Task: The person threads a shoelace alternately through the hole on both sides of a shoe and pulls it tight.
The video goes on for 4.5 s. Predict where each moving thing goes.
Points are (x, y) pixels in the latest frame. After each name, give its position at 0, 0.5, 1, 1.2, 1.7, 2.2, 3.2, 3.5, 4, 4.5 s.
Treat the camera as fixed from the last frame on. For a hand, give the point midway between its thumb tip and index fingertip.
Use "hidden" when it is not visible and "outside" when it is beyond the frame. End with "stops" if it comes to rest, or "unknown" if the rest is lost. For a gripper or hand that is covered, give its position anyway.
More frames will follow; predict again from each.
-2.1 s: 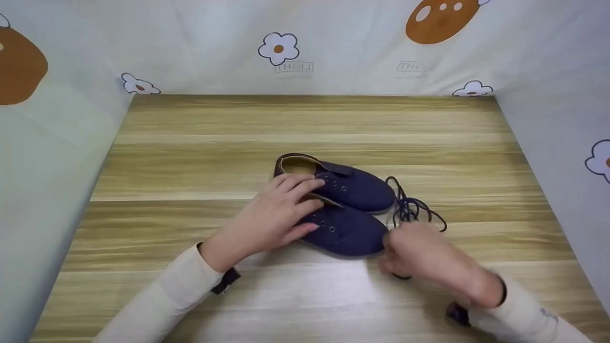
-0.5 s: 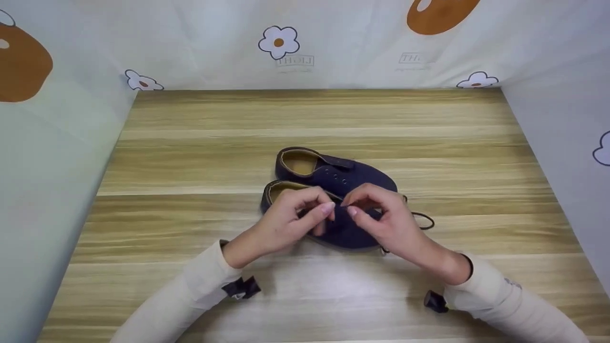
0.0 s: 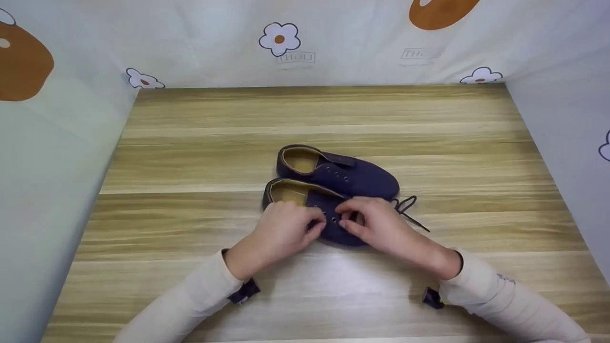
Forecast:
left hand: (322, 226) (323, 225) (320, 227) (324, 225) (320, 234) (328, 220) (334, 220) (336, 217) (326, 188) (306, 169)

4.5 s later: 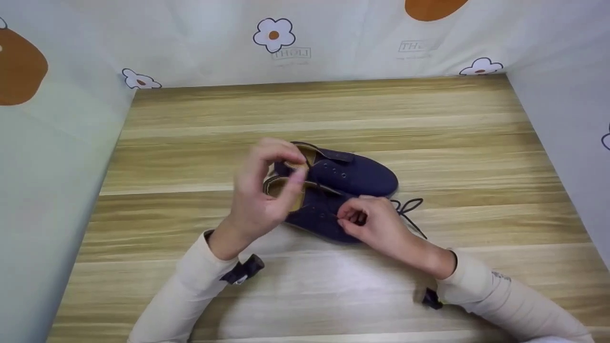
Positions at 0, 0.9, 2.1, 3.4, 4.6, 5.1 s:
dark shoelace: (400, 209) (400, 208) (321, 188) (380, 260) (373, 250) (374, 250)
left hand: (299, 167) (325, 211) (277, 146) (331, 219) (323, 196) (331, 184)
right hand: (335, 224) (335, 224) (335, 223) (340, 223) (352, 199) (336, 198)

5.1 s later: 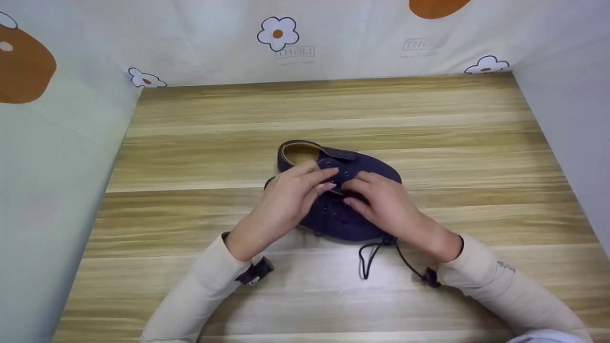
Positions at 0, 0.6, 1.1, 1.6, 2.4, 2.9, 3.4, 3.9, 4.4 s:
dark shoelace: (376, 248) (376, 248) (376, 247) (376, 247) (375, 248) (375, 248) (375, 248) (328, 174) (320, 161)
left hand: (333, 182) (335, 200) (327, 197) (331, 198) (337, 191) (341, 194) (341, 189) (323, 152) (311, 160)

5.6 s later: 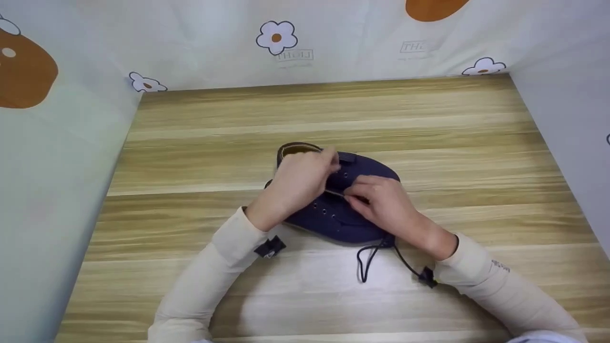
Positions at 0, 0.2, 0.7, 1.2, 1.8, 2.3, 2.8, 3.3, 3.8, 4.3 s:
dark shoelace: (316, 149) (336, 157) (335, 150) (332, 145) (320, 171) (322, 180) (322, 180) (316, 175) stops
left hand: (332, 169) (331, 160) (310, 137) (309, 144) (313, 167) (313, 200) (323, 227) (286, 197) (320, 212) (323, 211)
right hand: (341, 199) (341, 196) (342, 194) (342, 195) (341, 196) (336, 208) (329, 215) stops

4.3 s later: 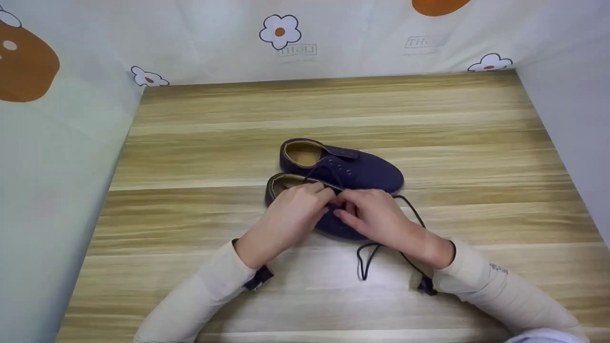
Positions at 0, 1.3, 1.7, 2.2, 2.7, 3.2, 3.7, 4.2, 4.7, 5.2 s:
dark shoelace: (322, 171) (334, 182) (327, 175) (325, 181) (313, 179) (305, 185) (312, 183) (307, 181) (311, 182) (295, 186)
left hand: (326, 207) (329, 206) (328, 212) (321, 199) (302, 185) (266, 159) (307, 187) (290, 191) (297, 190) (254, 165)

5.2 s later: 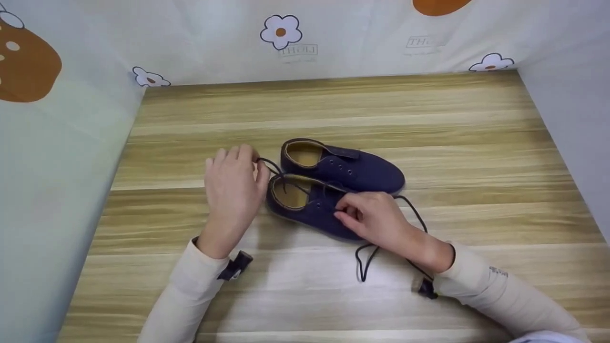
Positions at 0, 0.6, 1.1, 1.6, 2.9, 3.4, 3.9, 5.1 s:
dark shoelace: (295, 186) (323, 192) (323, 193) (315, 185) (325, 192) (350, 192) (358, 194) (332, 185)
left hand: (255, 165) (312, 201) (308, 200) (287, 184) (302, 199) (343, 222) (350, 228) (313, 148)
right hand: (333, 216) (333, 216) (333, 216) (333, 217) (339, 206) (353, 189) (356, 198) (353, 194)

